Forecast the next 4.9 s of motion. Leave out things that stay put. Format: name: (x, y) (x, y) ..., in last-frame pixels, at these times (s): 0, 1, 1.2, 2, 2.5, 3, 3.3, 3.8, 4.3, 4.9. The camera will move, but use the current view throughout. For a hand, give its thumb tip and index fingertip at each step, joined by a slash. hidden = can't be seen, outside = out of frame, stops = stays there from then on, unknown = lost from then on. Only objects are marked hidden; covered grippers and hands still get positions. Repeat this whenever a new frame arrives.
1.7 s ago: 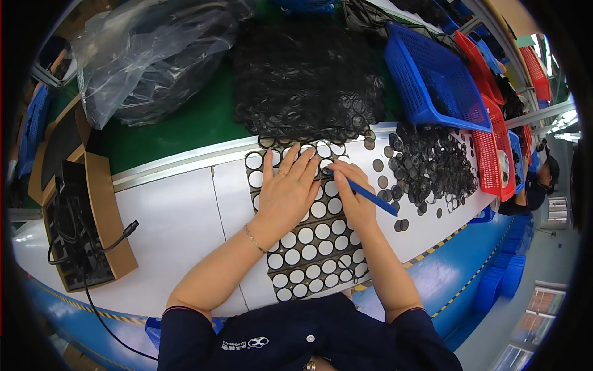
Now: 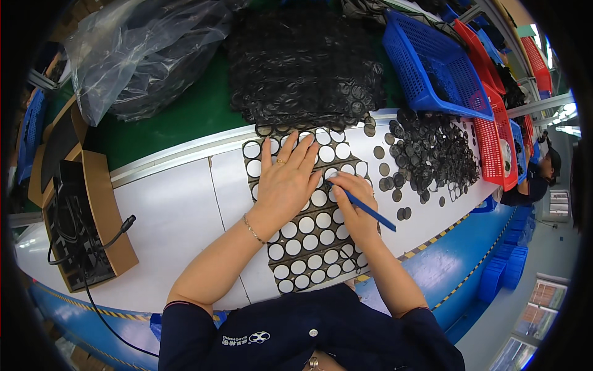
blue pen-shaped picking tool: (364, 207) (370, 224) (369, 224) (372, 244) (371, 244) (400, 220) (512, 144) (474, 110) (380, 259) (360, 267)
thin black rings: (331, 176) (334, 194) (335, 194) (338, 214) (339, 212) (379, 187) hidden hidden hidden hidden
right hand: (332, 193)/(331, 180) (339, 208)/(335, 200) (337, 209)/(335, 199) (343, 226)/(340, 217) (341, 226)/(338, 217) (381, 196)/(383, 182) (496, 99)/(483, 81) (448, 70)/(438, 74) (357, 236)/(360, 225) (339, 247)/(342, 238)

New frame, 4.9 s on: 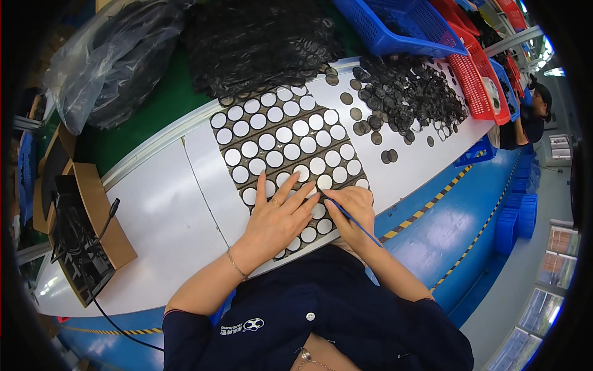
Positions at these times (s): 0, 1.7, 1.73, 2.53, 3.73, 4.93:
blue pen-shaped picking tool: (353, 221) (347, 254) (345, 254) (366, 248) (358, 250) (356, 237)
thin black rings: hidden hidden hidden hidden (325, 224) (321, 212)
left hand: (307, 218)/(315, 197) (310, 233)/(323, 219) (310, 233)/(323, 219) (314, 235)/(327, 226) unknown
right hand: (327, 204)/(327, 192) (332, 221)/(331, 209) (332, 219)/(329, 208) (339, 232)/(339, 221) (328, 239)/(325, 230) (325, 226)/(321, 215)

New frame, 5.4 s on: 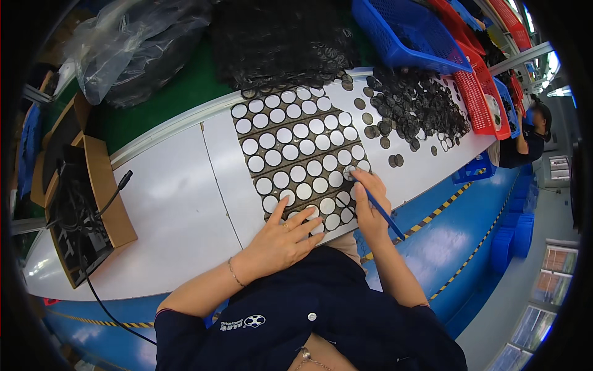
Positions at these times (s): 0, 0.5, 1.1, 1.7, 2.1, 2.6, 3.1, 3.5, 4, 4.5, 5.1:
blue pen-shaped picking tool: (378, 208) (359, 215) (399, 164) (418, 98) (424, 65) (427, 35) (441, 51) (447, 87) (347, 199) (348, 197) (372, 162)
thin black rings: (349, 173) (324, 189) (369, 137) hidden hidden hidden hidden hidden hidden hidden hidden
left hand: (309, 246)/(322, 233) (305, 230)/(314, 212) (305, 234)/(315, 216) (292, 180)/(300, 165) (290, 178)/(297, 165) (290, 174)/(296, 162) (287, 173)/(294, 162) (287, 172)/(294, 162) (287, 175)/(295, 162) (298, 190)/(304, 180) (299, 190)/(306, 175)
right hand: (352, 190)/(351, 177) (326, 203)/(323, 193) (378, 142)/(373, 132) (402, 28)/(401, 38) (404, 24)/(400, 37) (404, 23)/(398, 37) (429, 34)/(411, 38) (424, 64)/(414, 57) (321, 181)/(318, 170) (318, 185)/(316, 176) (338, 149)/(336, 138)

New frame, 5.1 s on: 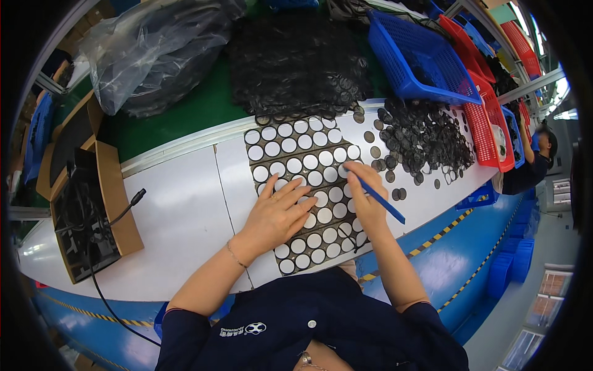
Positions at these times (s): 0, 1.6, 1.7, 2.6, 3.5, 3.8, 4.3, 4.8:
blue pen-shaped picking tool: (376, 196) (344, 186) (339, 190) (341, 159) (338, 144) (338, 143) (315, 168) (389, 164)
thin black rings: hidden hidden hidden (307, 143) (304, 130) (304, 130) (301, 129) (356, 147)
left hand: (304, 216)/(312, 203) (302, 206)/(302, 180) (302, 206)/(302, 180) (296, 178)/(298, 153) (298, 173)/(295, 145) stops
right hand: (345, 180)/(344, 170) (314, 177)/(312, 167) (313, 177)/(311, 167) (309, 153)/(306, 146) (307, 136)/(305, 129) (305, 137)/(304, 131) (303, 140)/(301, 129) (356, 146)/(353, 141)

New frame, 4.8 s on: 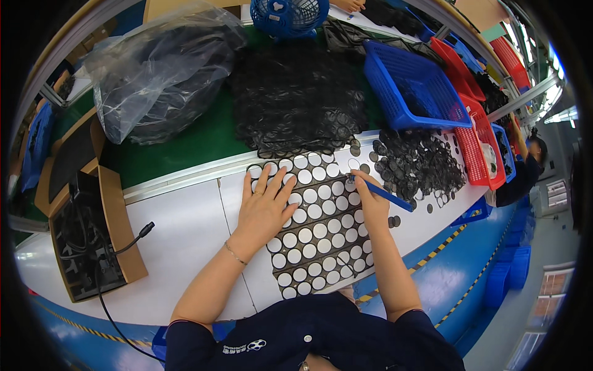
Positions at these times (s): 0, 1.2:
blue pen-shaped picking tool: (383, 193) (453, 98)
right hand: (352, 178)/(349, 172) (435, 85)/(427, 81)

